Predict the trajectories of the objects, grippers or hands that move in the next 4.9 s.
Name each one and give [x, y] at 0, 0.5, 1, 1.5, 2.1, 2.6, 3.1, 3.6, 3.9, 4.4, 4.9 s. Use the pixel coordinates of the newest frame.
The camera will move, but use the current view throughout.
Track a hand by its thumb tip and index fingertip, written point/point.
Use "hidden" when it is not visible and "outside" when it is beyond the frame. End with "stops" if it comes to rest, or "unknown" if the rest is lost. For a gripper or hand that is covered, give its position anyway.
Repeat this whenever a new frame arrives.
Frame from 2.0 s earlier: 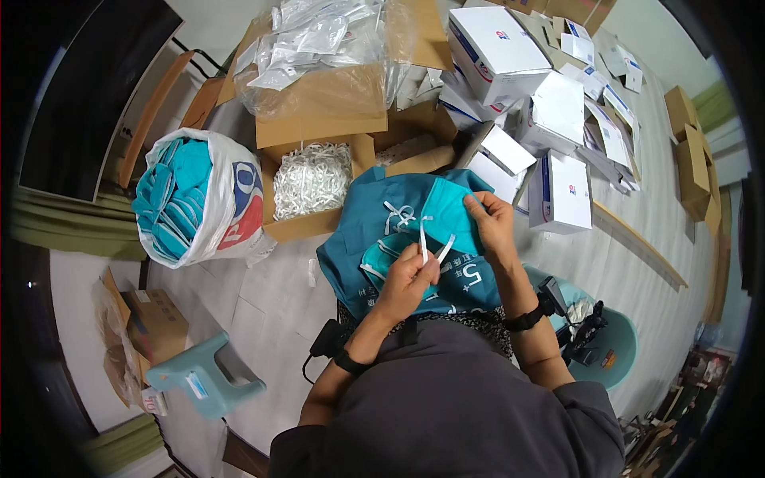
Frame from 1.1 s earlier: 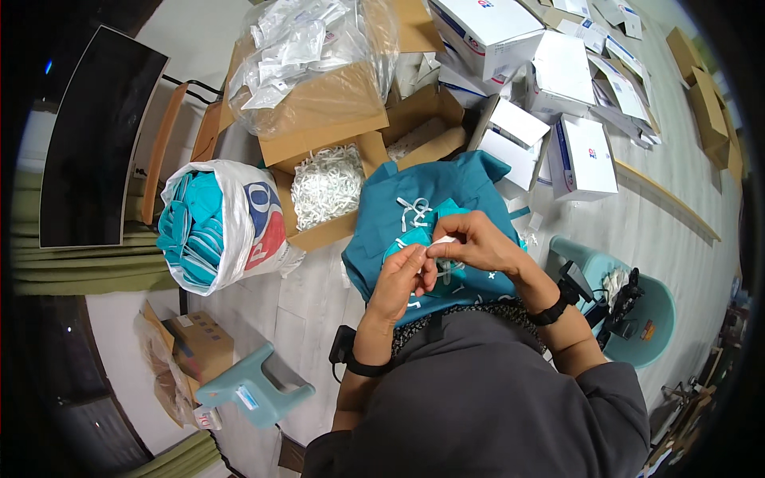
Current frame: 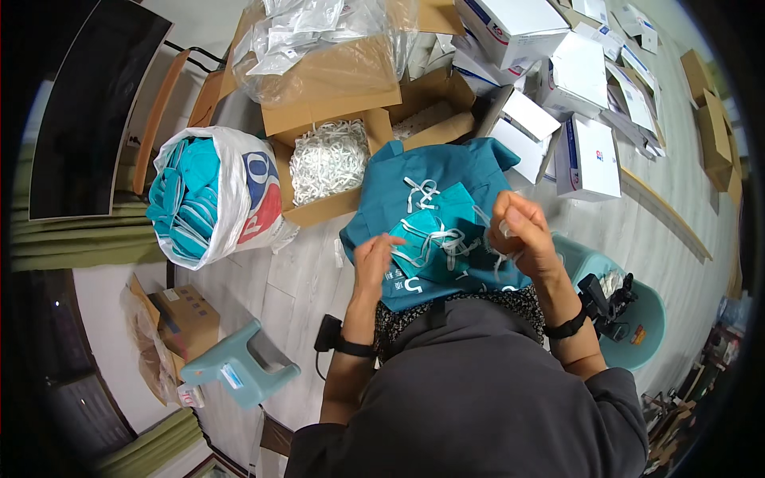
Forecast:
teal folded face mask: [418, 243] [418, 239] [445, 212] [435, 217] [456, 170] [457, 174] [471, 159] [471, 163] [429, 216] [428, 221] [457, 196]
left hand: [388, 239]/[400, 244] [394, 219]/[390, 226] [414, 233]/[404, 232] [409, 238]/[399, 237] [399, 202]/[399, 199] [451, 217]/[437, 223] [470, 224]/[464, 233] [339, 217]/[350, 237] [415, 217]/[420, 240] [444, 238]/[444, 261] [432, 248]/[441, 266]
right hand: [506, 211]/[502, 227] [472, 222]/[469, 229] [470, 215]/[473, 177] [487, 203]/[478, 177] [494, 178]/[503, 183] [495, 168]/[506, 186] [502, 152]/[511, 175] [512, 159]/[512, 168] [451, 205]/[446, 174] [457, 231]/[464, 240] [508, 201]/[511, 208]

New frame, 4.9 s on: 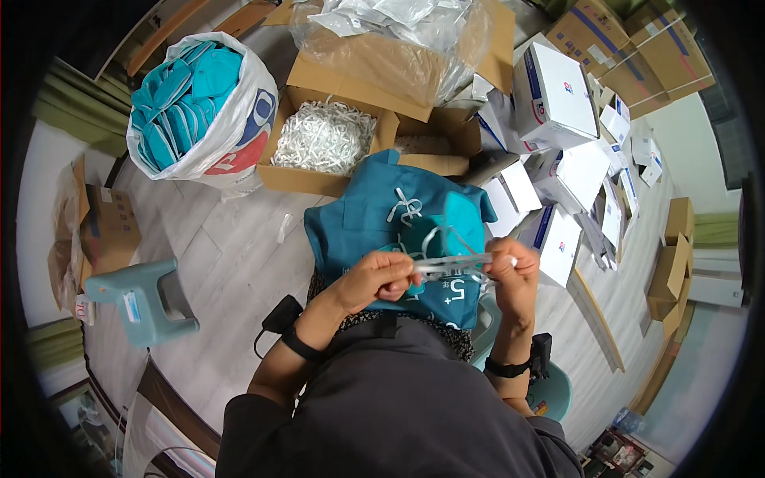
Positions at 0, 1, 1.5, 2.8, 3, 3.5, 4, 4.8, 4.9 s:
teal folded face mask: hidden [441, 208] [473, 220] [474, 242] [475, 225] [489, 228] [472, 245] [461, 233] [463, 232]
left hand: [409, 263]/[410, 283] [416, 195]/[414, 195] [443, 213]/[439, 195] [455, 254]/[440, 262] [456, 261]/[455, 258] [342, 221]/[355, 249] [425, 246]/[420, 268] [414, 287]/[403, 309] [411, 294]/[397, 315]
right hand: [497, 250]/[495, 257] [550, 264]/[550, 262] [505, 229]/[501, 243] [508, 234]/[502, 250] [506, 229]/[500, 246] [506, 229]/[500, 242] [419, 253]/[414, 233] [510, 223]/[518, 219] [521, 222]/[529, 218]

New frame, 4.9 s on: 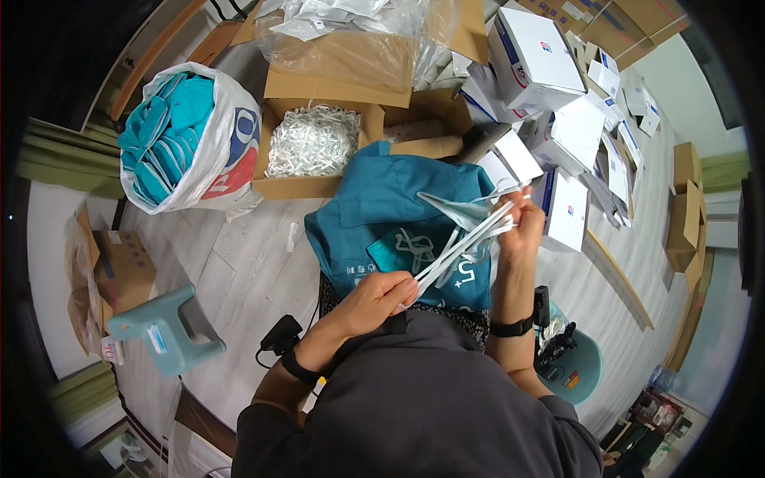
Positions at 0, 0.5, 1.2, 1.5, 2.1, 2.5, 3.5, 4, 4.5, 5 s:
teal folded face mask: [460, 212] [424, 241] [435, 279] [431, 281] [438, 271] [446, 275] hidden hidden hidden hidden
teal folded face mask: [394, 252] [394, 252] [394, 252] [394, 252] [393, 263] [377, 198] [458, 209] [466, 205] [442, 208] [442, 179]
left hand: [415, 283]/[405, 306] [377, 253]/[390, 257] [381, 221]/[389, 226] [396, 179]/[403, 181] [388, 257]/[388, 246] [348, 220]/[360, 215] [430, 246]/[422, 237] [389, 250]/[400, 260] [415, 234]/[415, 263] [421, 242]/[421, 265]
right hand: [521, 192]/[528, 187] [478, 223]/[476, 226] [458, 284]/[451, 274] [450, 276]/[448, 278] [439, 277]/[449, 285] [455, 251]/[456, 251] [485, 203]/[482, 211] [492, 199]/[489, 207] [463, 222]/[471, 186] [429, 255]/[445, 265]

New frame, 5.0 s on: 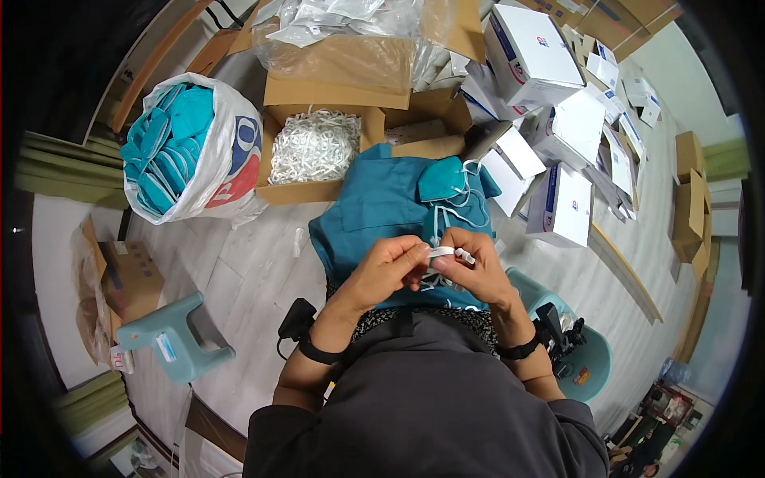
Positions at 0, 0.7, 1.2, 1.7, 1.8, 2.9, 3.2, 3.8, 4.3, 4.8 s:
teal folded face mask: [442, 180] [442, 180] [442, 180] [442, 180] [442, 180] [419, 167] [423, 196] [421, 196] [405, 199] [415, 205]
left hand: [425, 244]/[426, 267] [391, 292]/[388, 319] [370, 313]/[365, 340] [391, 219]/[402, 222] [392, 208]/[401, 210] [383, 186]/[400, 169] [377, 222]/[397, 202] [413, 218]/[378, 183] [410, 214]/[408, 209] [428, 227]/[425, 228]
right hand: [433, 256]/[450, 266] [472, 206]/[493, 227] [510, 201]/[522, 220] [464, 271]/[492, 283] [474, 271]/[497, 285] [384, 323]/[396, 300] [452, 223]/[459, 217] [436, 229]/[435, 229] [450, 229]/[452, 221] [443, 235]/[448, 238]

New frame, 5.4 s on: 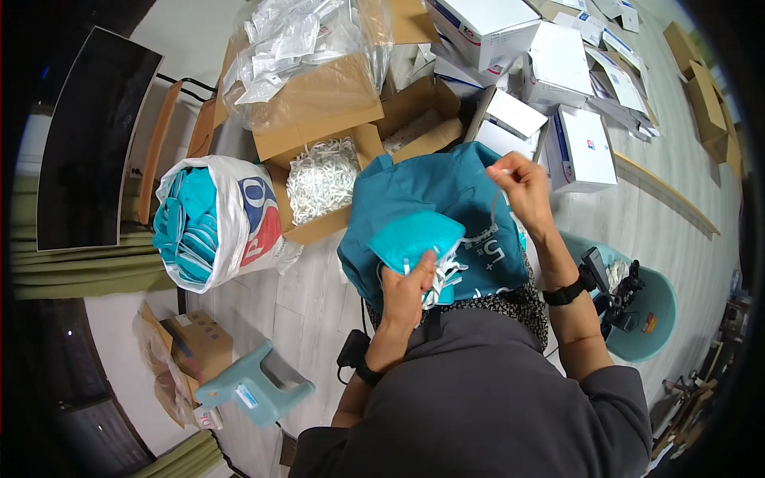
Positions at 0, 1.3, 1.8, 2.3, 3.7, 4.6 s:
teal folded face mask: [415, 239] [417, 241] [431, 242] [417, 232] [379, 238] [367, 295]
left hand: [432, 251]/[430, 250] [432, 249]/[432, 276] [394, 247]/[411, 268] [412, 249]/[402, 265] [374, 251]/[376, 254] [362, 233]/[370, 238]
right hand: [488, 172]/[490, 173] [448, 201]/[459, 209] [443, 228]/[441, 217] [432, 211]/[436, 201] [434, 223]/[435, 220] [452, 258]/[433, 244]

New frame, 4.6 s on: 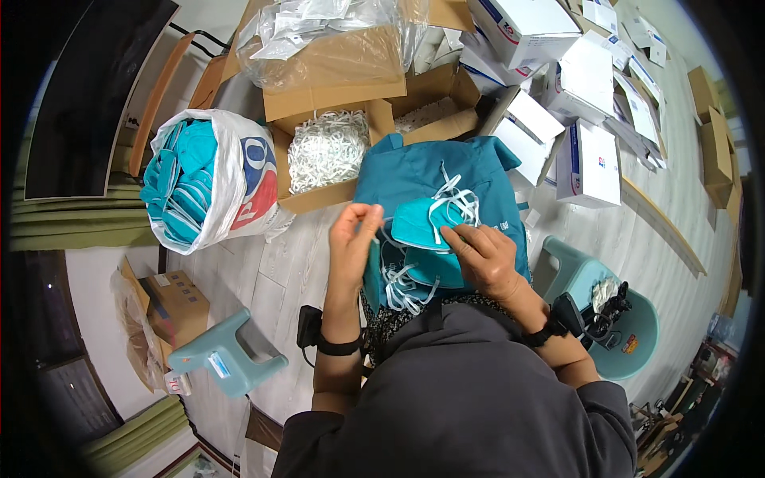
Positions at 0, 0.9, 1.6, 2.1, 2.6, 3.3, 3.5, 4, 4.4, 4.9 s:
teal folded face mask: [373, 275] [393, 327] [411, 304] [384, 318] [395, 309] [366, 310] [382, 300] [406, 294] [363, 325] [366, 294]
teal folded face mask: [424, 223] [388, 243] [387, 224] [386, 233] [418, 232] [375, 231] [360, 211] [385, 222] [367, 251] [352, 277]
left hand: [374, 208]/[380, 215] [396, 257]/[401, 252] [412, 239]/[420, 247] [378, 242]/[395, 257] [409, 248]/[402, 251] [364, 251]/[371, 256] [358, 233]/[364, 233] [385, 245]/[376, 250] [365, 271]/[361, 253] [327, 234]/[345, 252]
right hand: [462, 247]/[447, 230] [472, 203]/[479, 206] [424, 247]/[428, 242] [435, 234]/[430, 201] [434, 222]/[433, 206] [461, 210]/[461, 203] [420, 239]/[412, 214] [407, 255]/[415, 251] [445, 212]/[450, 195] [394, 289]/[391, 278]

